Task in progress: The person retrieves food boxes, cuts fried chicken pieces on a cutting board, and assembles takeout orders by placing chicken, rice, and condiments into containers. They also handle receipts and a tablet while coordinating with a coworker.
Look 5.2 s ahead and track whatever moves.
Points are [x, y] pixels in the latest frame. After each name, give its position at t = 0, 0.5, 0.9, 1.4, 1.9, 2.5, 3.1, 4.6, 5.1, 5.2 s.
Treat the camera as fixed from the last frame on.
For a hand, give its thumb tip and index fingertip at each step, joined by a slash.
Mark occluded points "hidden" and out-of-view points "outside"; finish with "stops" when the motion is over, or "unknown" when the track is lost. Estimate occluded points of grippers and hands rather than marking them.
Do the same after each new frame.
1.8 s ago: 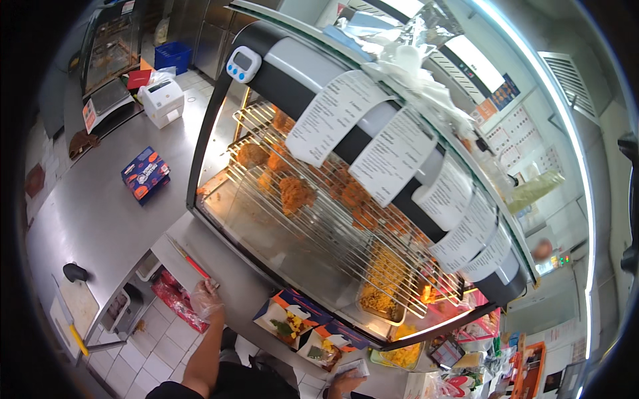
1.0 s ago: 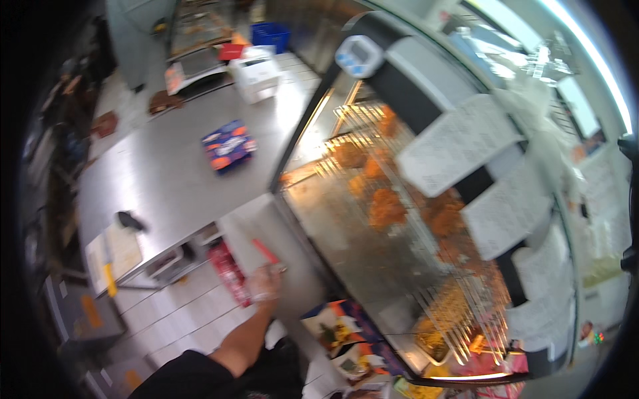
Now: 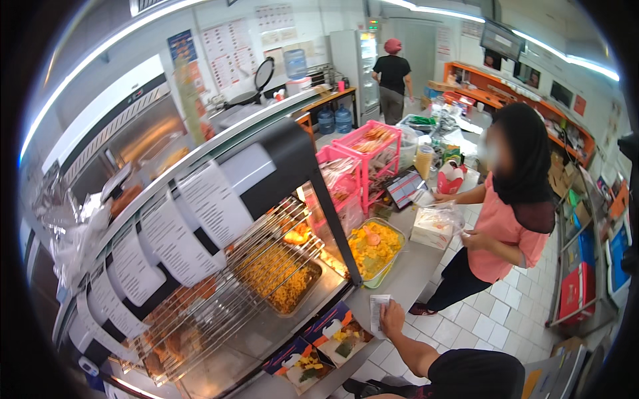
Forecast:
white paper receipt: [379, 314] [377, 314] [379, 314] [379, 312] [380, 312] [385, 300] [372, 310] [412, 290] [366, 314] [365, 316]
right hand: [383, 305]/[389, 304] [381, 306]/[387, 302] [382, 304]/[388, 301] [382, 303]/[388, 302] [382, 304]/[389, 301] [386, 298]/[395, 296] [369, 313]/[376, 312] [409, 303]/[418, 289] [368, 319]/[375, 310] [368, 319]/[375, 312]

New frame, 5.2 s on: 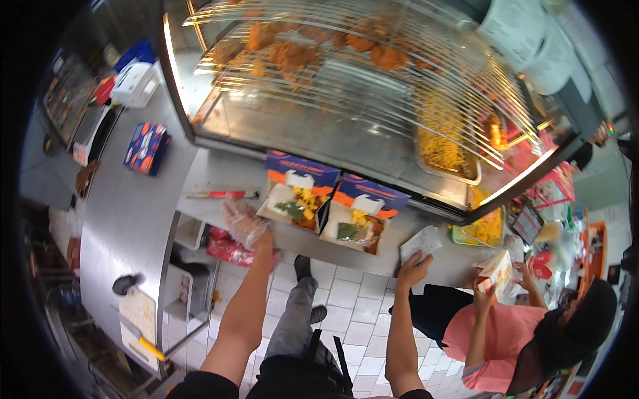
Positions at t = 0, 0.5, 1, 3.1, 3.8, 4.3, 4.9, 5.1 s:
white paper receipt: [420, 245] [419, 244] [418, 245] [404, 241] [404, 241] [399, 236] stops
right hand: [420, 251]/[427, 253] [417, 250]/[423, 253] [417, 250]/[425, 252] [403, 249]/[411, 250] [402, 248]/[409, 250] [396, 246]/[404, 247] stops

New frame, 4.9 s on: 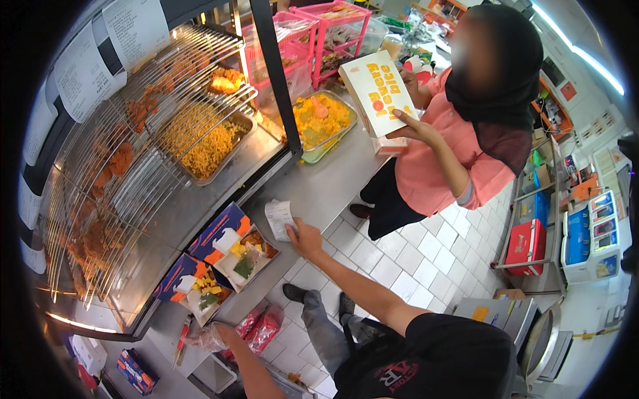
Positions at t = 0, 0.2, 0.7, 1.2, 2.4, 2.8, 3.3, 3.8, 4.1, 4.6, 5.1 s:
white paper receipt: [280, 219] [279, 219] [280, 219] [278, 219] [282, 219] [287, 214] [289, 212] [289, 212] [311, 212] [304, 179] [265, 316]
right hand: [286, 226]/[292, 218] [286, 226]/[292, 219] [286, 227]/[292, 219] [286, 226]/[292, 218] [288, 226]/[294, 218] [294, 220]/[300, 213] [294, 217]/[301, 209] [295, 217]/[302, 209] [315, 214]/[320, 201] [312, 190]/[323, 159] [259, 289]/[252, 289]

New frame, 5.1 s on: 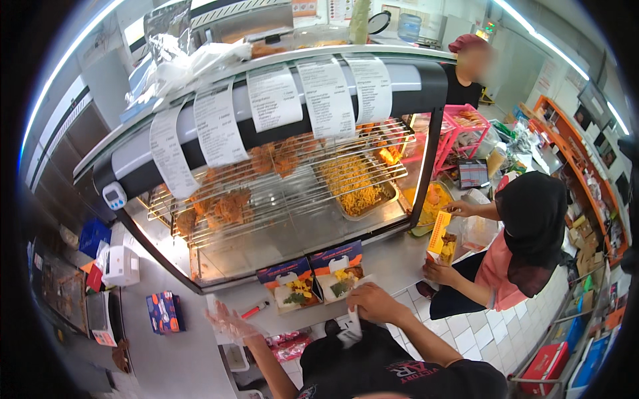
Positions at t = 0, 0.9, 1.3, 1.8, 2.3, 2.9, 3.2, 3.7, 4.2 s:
white paper receipt: [351, 324] [288, 302] [286, 306] [338, 321] [433, 319] [461, 311] [461, 301] [455, 299] [442, 306]
left hand: [213, 314]/[207, 308] [222, 323]/[217, 309] [218, 319]/[203, 310] [254, 286]/[259, 275] [396, 267]/[392, 269] [418, 261]/[406, 262] [416, 262]/[409, 263] [418, 257]/[410, 258] [403, 279]/[398, 279]
right hand: [357, 305]/[353, 303] [287, 328]/[288, 318] [279, 325]/[278, 315] [333, 319]/[332, 309] [432, 304]/[433, 301] [460, 299]/[459, 298] [458, 290]/[456, 287] [451, 289]/[448, 284] [441, 295]/[440, 291]

